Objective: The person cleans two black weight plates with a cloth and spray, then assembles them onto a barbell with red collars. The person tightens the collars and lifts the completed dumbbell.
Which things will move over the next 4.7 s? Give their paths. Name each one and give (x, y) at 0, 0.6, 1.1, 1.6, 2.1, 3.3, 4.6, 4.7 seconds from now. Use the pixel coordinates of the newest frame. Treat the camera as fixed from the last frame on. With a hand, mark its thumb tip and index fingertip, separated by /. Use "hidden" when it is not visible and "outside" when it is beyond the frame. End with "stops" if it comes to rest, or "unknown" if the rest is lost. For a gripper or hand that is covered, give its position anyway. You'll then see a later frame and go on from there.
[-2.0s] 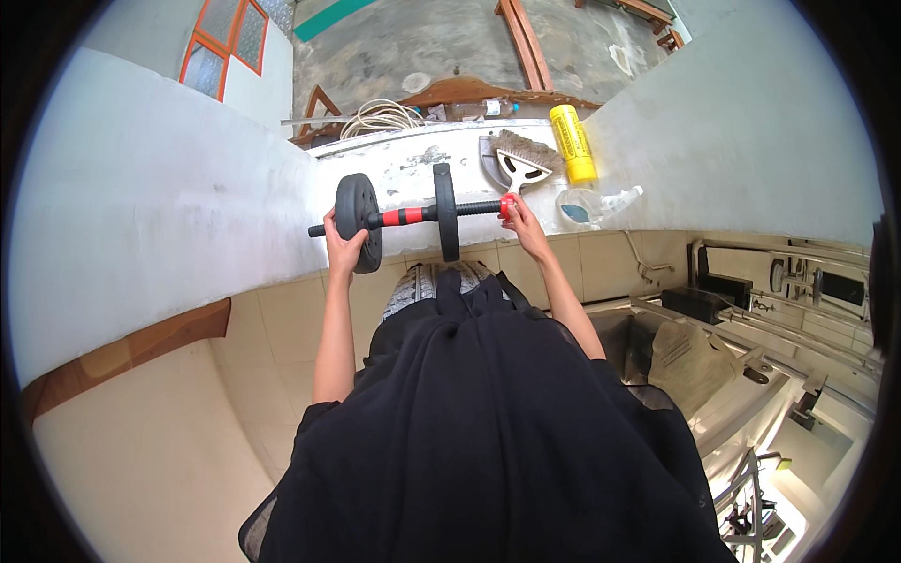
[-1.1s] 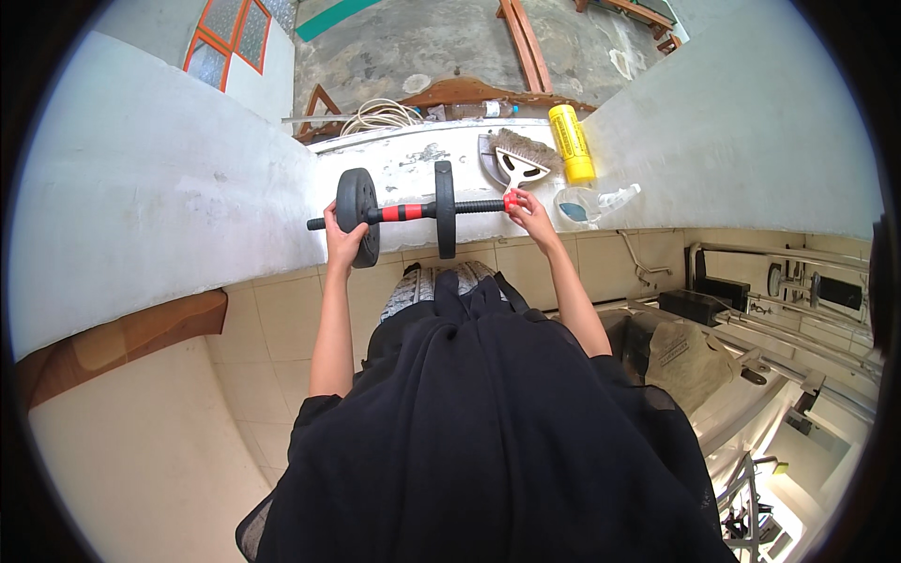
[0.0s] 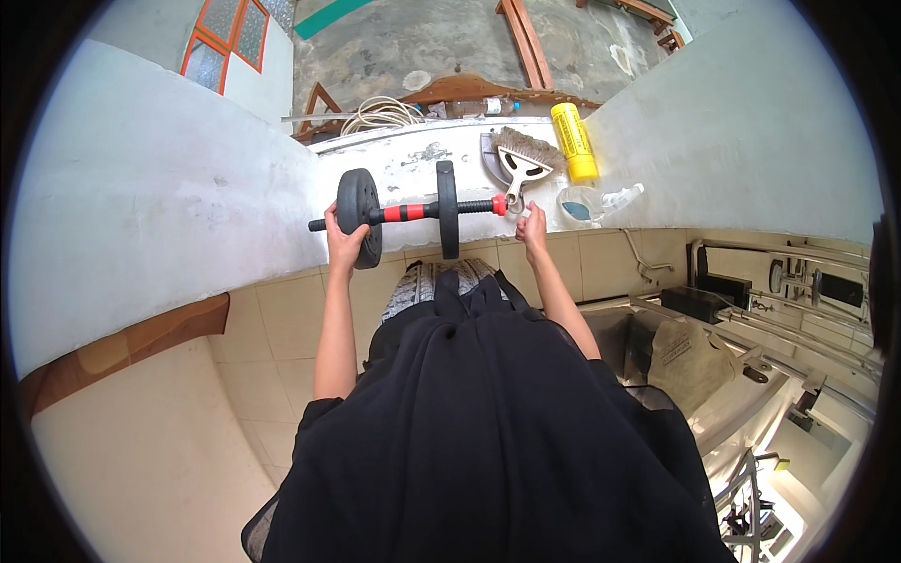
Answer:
red screw collar: (500, 204) (490, 201) (483, 202) (477, 199) (469, 202) (464, 205) stops
right hand: (525, 198)/(523, 200) (516, 194)/(517, 201) (521, 192)/(508, 198) (500, 203)/(499, 208) (497, 201)/(496, 203) (466, 214)/(480, 199) (464, 210)/(473, 197) (466, 217)/(474, 193)

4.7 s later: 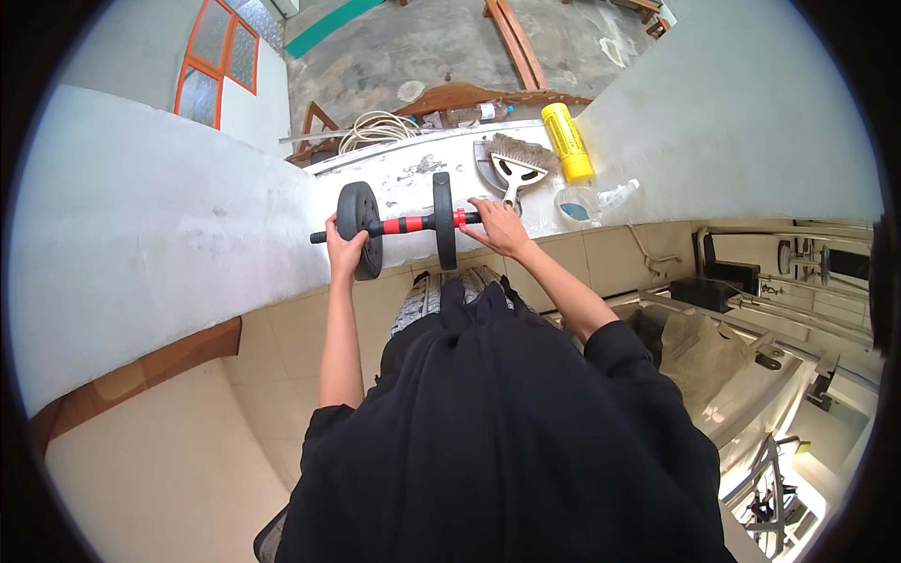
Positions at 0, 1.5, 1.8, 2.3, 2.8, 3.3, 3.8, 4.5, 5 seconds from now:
right hand: (465, 226)/(471, 201) (459, 219)/(466, 212) (455, 212)/(465, 209) (458, 210)/(465, 213) (502, 180)/(522, 174) (507, 193)/(515, 176) (512, 198)/(518, 181) (471, 227)/(474, 201) (465, 222)/(467, 212)

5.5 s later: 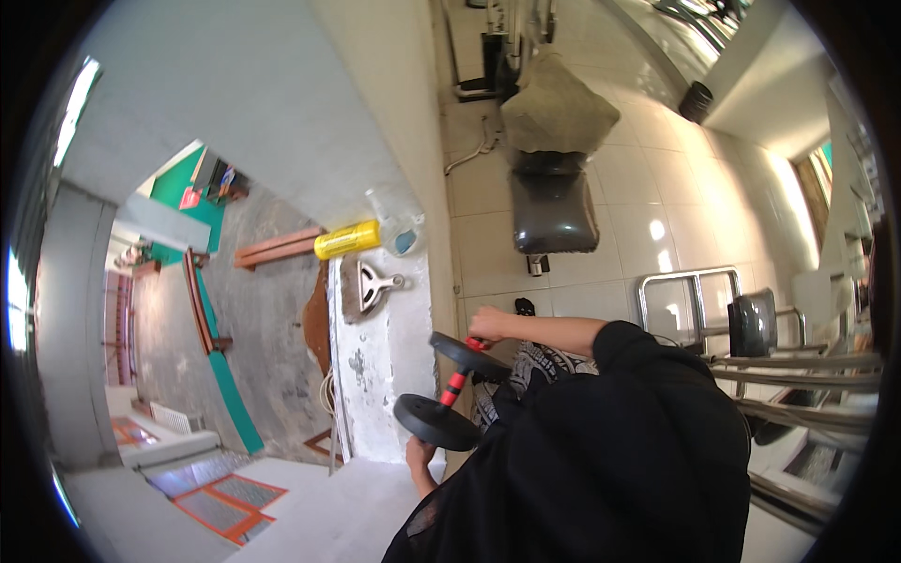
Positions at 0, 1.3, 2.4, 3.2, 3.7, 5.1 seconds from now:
black dumbbell with red handle: (453, 388) (681, 222) (708, 97) (683, 56) (661, 81) (673, 86)
red screw collar: (474, 343) (653, 191) (685, 75) (669, 42) (655, 71) (668, 77)
left hand: (438, 432)/(426, 428) (651, 198)/(646, 189) (682, 84)/(680, 82) (663, 43)/(664, 44) (649, 70)/(651, 71) (666, 80)/(664, 79)
right hand: (484, 342)/(482, 335) (703, 261)/(706, 264) (727, 121)/(731, 124) (696, 73)/(696, 75) (668, 96)/(668, 98) (672, 90)/(677, 98)

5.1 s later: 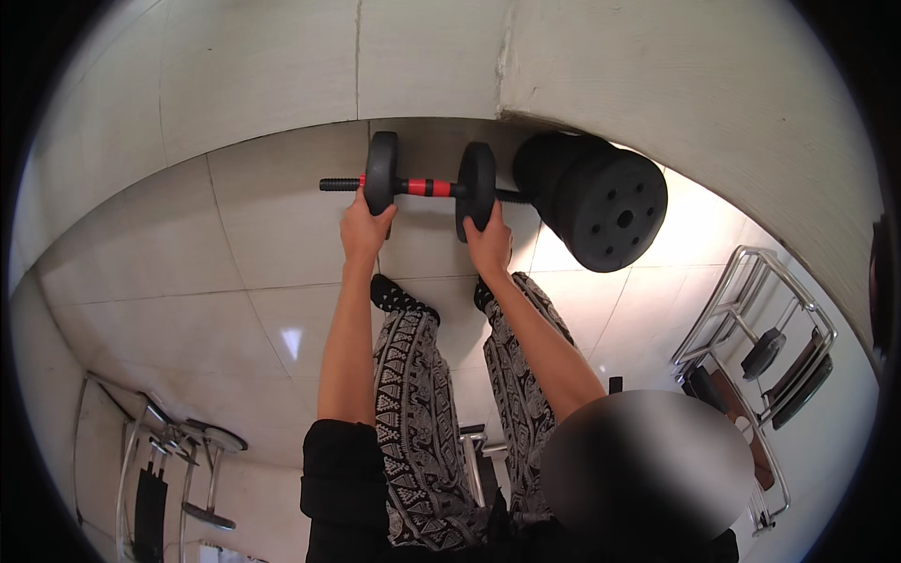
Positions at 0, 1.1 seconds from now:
left hand: (394, 207)/(367, 186) (398, 417)/(372, 387)
right hand: (466, 218)/(491, 196) (552, 386)/(558, 374)

